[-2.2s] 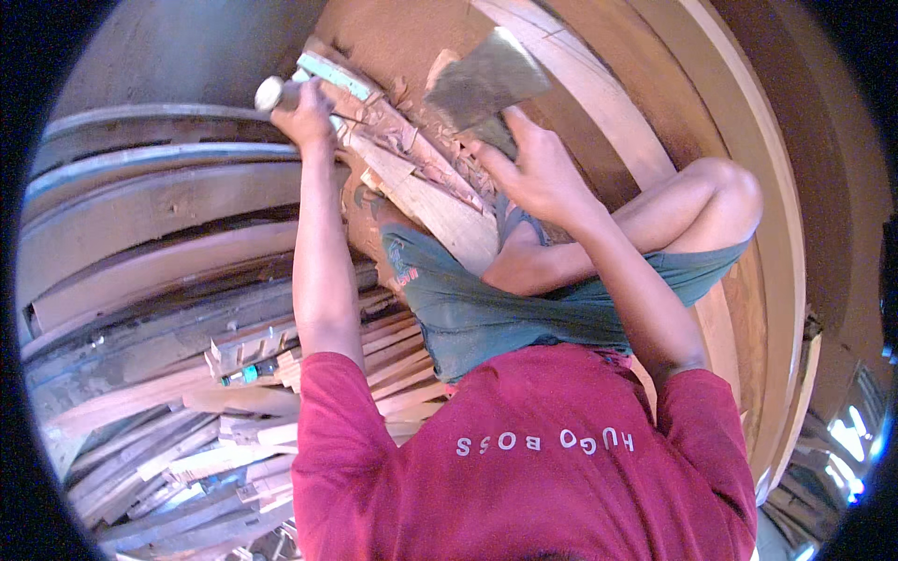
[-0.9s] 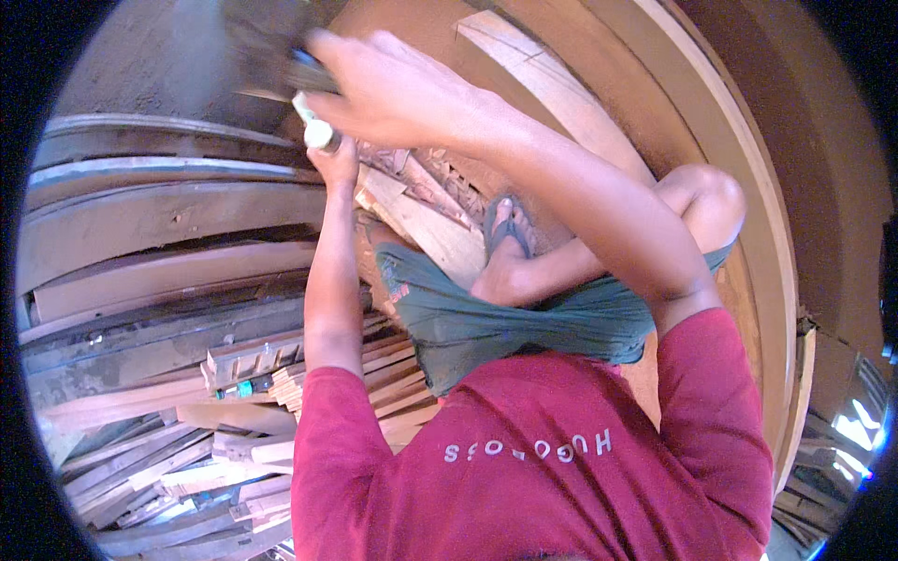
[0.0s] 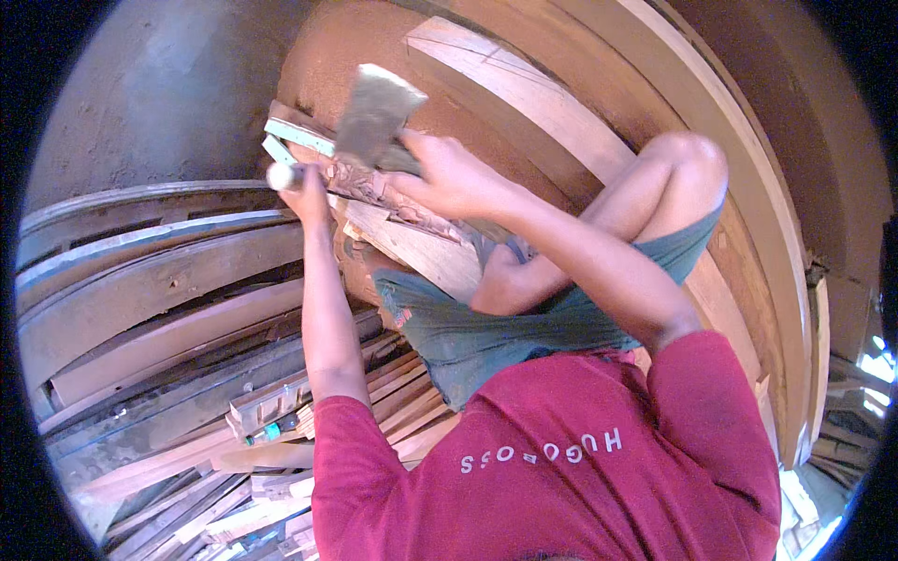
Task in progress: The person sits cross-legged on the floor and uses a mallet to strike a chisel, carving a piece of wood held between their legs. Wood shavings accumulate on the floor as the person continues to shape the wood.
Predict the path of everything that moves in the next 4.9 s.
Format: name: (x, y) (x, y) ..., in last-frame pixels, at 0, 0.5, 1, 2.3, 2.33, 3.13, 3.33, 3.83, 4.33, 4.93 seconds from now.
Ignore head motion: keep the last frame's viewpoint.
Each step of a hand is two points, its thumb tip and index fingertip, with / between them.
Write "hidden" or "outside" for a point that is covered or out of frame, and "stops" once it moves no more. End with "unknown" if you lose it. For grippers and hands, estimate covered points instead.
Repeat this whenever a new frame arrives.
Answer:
chisel with pale-topped wooden handle: (293, 178) (283, 171) (290, 176) (275, 196) (272, 190) (293, 149) (290, 151) (289, 161) (287, 183) (291, 175)
short-handled axe used as a mallet: (382, 129) (446, 156) (444, 156) (473, 159) (473, 160) (466, 162) (467, 163) (465, 164) (194, 163) (254, 153)
left hand: (311, 159)/(308, 160) (304, 152)/(304, 161) (308, 157)/(308, 165) (289, 175)/(286, 184) (288, 167)/(287, 177) (310, 141)/(311, 147) (309, 139)/(310, 147) (307, 149)/(308, 158) (303, 159)/(301, 162) (309, 154)/(301, 151)
right hand: (394, 174)/(399, 144) (439, 200)/(452, 192) (437, 202)/(445, 190) (465, 204)/(477, 203) (466, 204)/(478, 203) (461, 206)/(470, 197) (462, 207)/(469, 197) (461, 209)/(469, 200) (210, 175)/(212, 131) (266, 174)/(267, 143)

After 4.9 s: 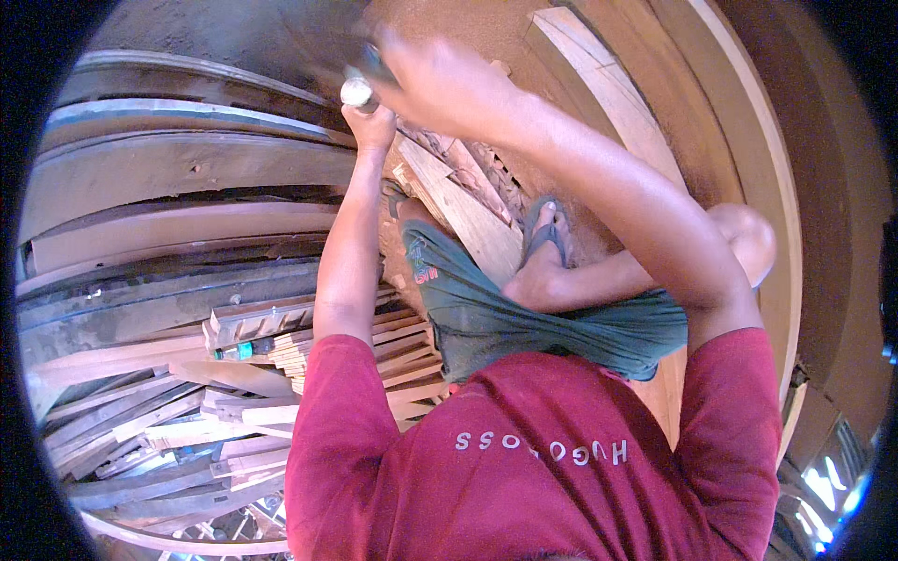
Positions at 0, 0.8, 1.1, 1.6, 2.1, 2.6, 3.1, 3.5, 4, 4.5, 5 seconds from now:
chisel with pale-topped wooden handle: (363, 100) (370, 113) (372, 109) (351, 77) (357, 81) (353, 85) (351, 100) (359, 103) (329, 88) (347, 86) (360, 90)
short-handled axe used as a mallet: (358, 56) (322, 4) (422, 79) (496, 98) (502, 107) (495, 110) (416, 74) (324, 47) (392, 28) (487, 74) (431, 36)
left hand: (391, 85)/(384, 79) (400, 94)/(392, 87) (396, 99)/(385, 87) (376, 70)/(375, 78) (379, 75)/(380, 81) (376, 80)/(376, 84) (377, 85)/(375, 92) (390, 87)/(382, 83) (349, 77)/(351, 81) (371, 77)/(367, 83) (383, 80)/(380, 90)
right hand: (364, 82)/(373, 53) (343, 58)/(360, 6) (446, 124)/(462, 100) (484, 140)/(502, 129) (490, 145)/(500, 135) (481, 153)/(495, 141) (338, 39)/outside (344, 85)/(365, 47) (407, 76)/(435, 55) (472, 119)/(489, 103) (431, 81)/(458, 65)

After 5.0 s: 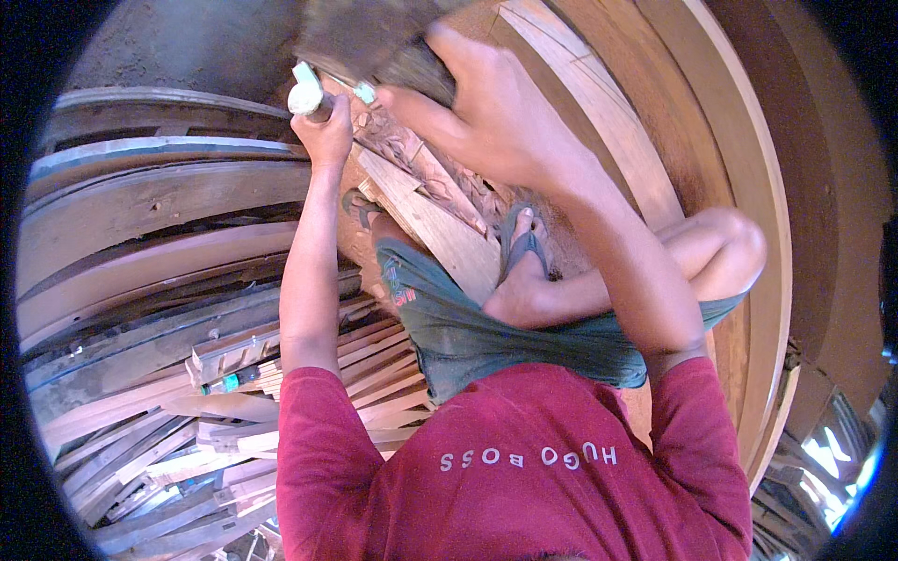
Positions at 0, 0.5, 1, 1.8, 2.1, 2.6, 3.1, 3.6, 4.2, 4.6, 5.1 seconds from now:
chisel with pale-topped wooden handle: (317, 105) hidden hidden (249, 90) (330, 117) (347, 140) (365, 164) (291, 123) (389, 163) (401, 182) (340, 166)
short-handled axe used as a mallet: (386, 45) (267, 50) (301, 95) (486, 95) (500, 124) (450, 181) (400, 163) (484, 156) (523, 186) (479, 210) (483, 218)
left hand: (341, 92)/(338, 103) (355, 104)/(339, 95) (362, 105)/(342, 94) (274, 66)/(274, 69) (359, 105)/(356, 115) (401, 142)/(386, 141) (405, 141)/(391, 142) (309, 116)/(303, 125) (413, 145)/(405, 149) (428, 168)/(412, 171) (360, 138)/(356, 147)
right hand: (388, 101)/(420, 76) (289, 89)/(308, 44) (328, 130)/(343, 92) (481, 150)/(505, 134) (491, 183)/(515, 168) (436, 216)/(442, 171) (443, 196)/(442, 150) (485, 209)/(504, 194) (509, 232)/(520, 211) (488, 237)/(485, 196) (495, 238)/(486, 203)

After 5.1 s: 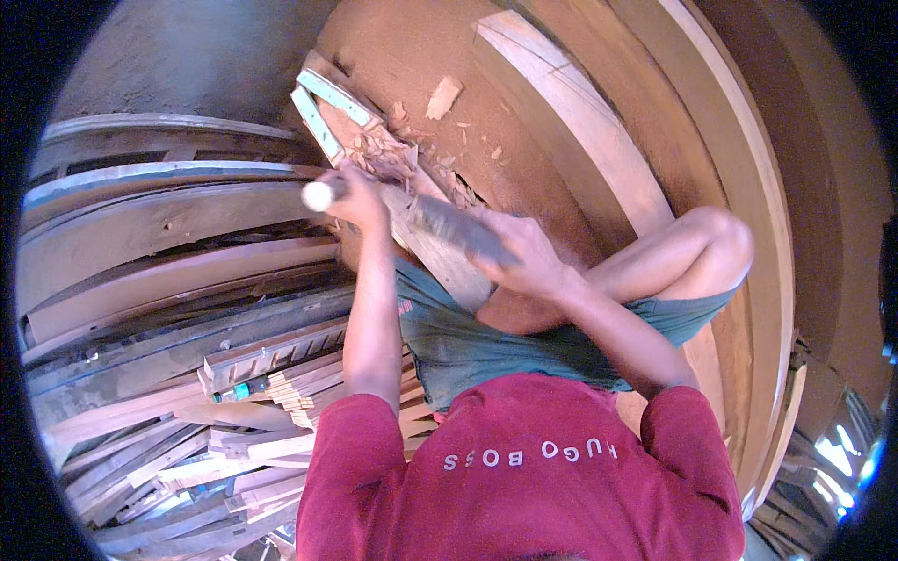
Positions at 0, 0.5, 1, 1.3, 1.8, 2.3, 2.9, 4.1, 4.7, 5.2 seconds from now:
chisel with pale-topped wooden handle: (333, 189) (431, 213) (424, 212) (421, 215) (435, 185) (410, 211) (411, 213) (411, 199) (402, 192) (404, 184)
short-handled axe used as a mallet: (460, 233) (534, 225) (477, 240) (471, 251) (524, 239) (463, 239) (458, 245) (458, 223) (451, 213) (511, 206)
left hand: (350, 162)/(347, 170) (446, 197)/(433, 196) (435, 190)/(425, 192) (430, 192)/(419, 199) (442, 165)/(428, 169) (422, 192)/(409, 195) (420, 196)/(406, 195) (418, 188)/(402, 188) (411, 170)/(400, 173) (411, 172)/(398, 166)
right hand: (473, 251)/(462, 218) (501, 245)/(500, 225) (498, 248)/(479, 218) (497, 256)/(483, 226) (506, 247)/(510, 223) (483, 249)/(469, 221) (473, 256)/(474, 226) (464, 241)/(461, 215) (464, 231)/(464, 209) (484, 227)/(481, 208)

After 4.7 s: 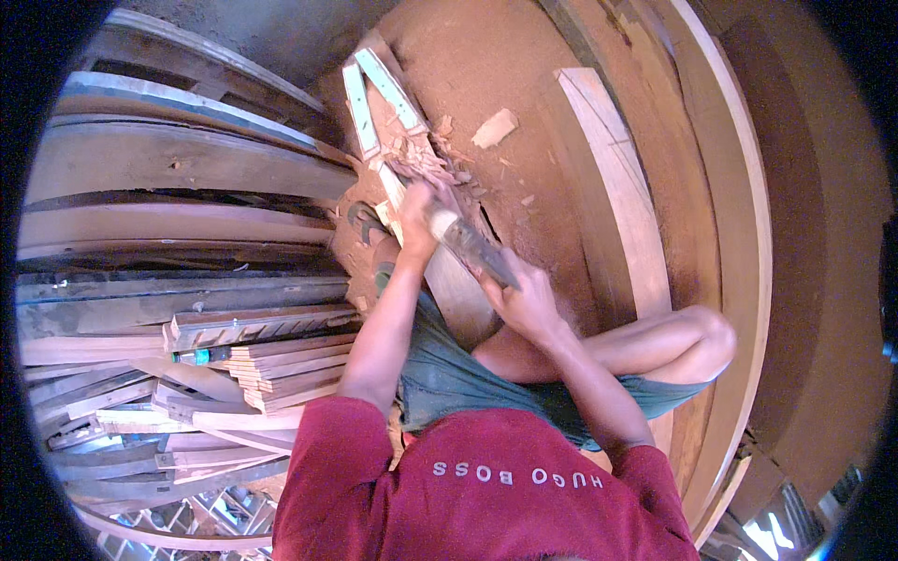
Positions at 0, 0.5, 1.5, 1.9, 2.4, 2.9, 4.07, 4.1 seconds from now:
chisel with pale-topped wooden handle: (436, 216) (438, 207) (428, 214) (433, 187) (305, 227) (333, 146) (377, 142) (376, 138)
short-handled axe used as a mallet: (480, 252) (544, 267) (471, 252) (512, 259) (563, 255) (535, 240) (515, 238) (515, 238)
left hand: (452, 197)/(439, 196) (449, 197)/(438, 188) (440, 205)/(428, 197) (439, 178)/(431, 170) (323, 180)/(319, 195) (367, 125)/(355, 137) (396, 152)/(387, 145) (398, 147)/(389, 137)
right hand: (487, 273)/(493, 253) (512, 279)/(515, 261) (470, 276)/(475, 246) (487, 269)/(491, 250) (526, 268)/(529, 284) (509, 262)/(515, 274) (492, 264)/(501, 278) (492, 264)/(501, 279)

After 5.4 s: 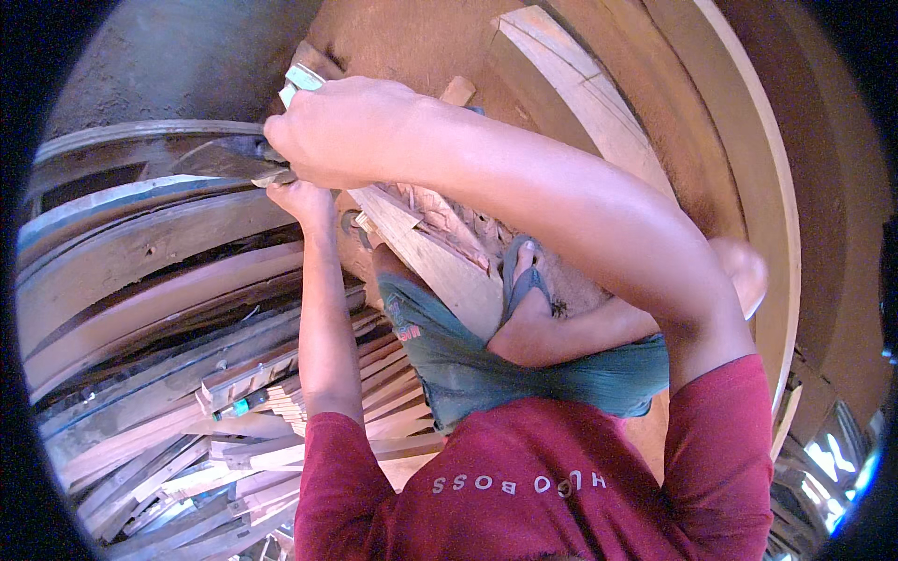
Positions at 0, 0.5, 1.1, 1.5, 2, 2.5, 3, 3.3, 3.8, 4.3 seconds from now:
chisel with pale-topped wooden handle: (278, 180) (260, 195) (338, 138) (340, 156) (326, 161) (340, 161) (311, 171) (319, 169) (334, 165) (338, 188)
short-handled axe used as a mallet: (239, 157) (219, 162) (480, 126) (420, 146) (371, 162) (368, 148) (294, 164) (268, 175) (293, 93) (349, 183)
left hand: (314, 142)/(299, 143) (294, 161)/(273, 169) (380, 133)/(370, 144) (376, 146)/(369, 159) (366, 150)/(360, 155) (375, 150)/(366, 155) (368, 171)/(344, 143) (371, 165)/(347, 142) (378, 150)/(361, 133) (372, 171)/(353, 148)
right hand: (300, 165)/(302, 141) (296, 175)/(305, 149) (487, 161)/(488, 119) (454, 179)/(446, 137) (432, 197)/(434, 155) (423, 187)/(428, 137) (371, 215)/(371, 163) (367, 212)/(354, 167) (385, 175)/(399, 138) (412, 218)/(414, 177)

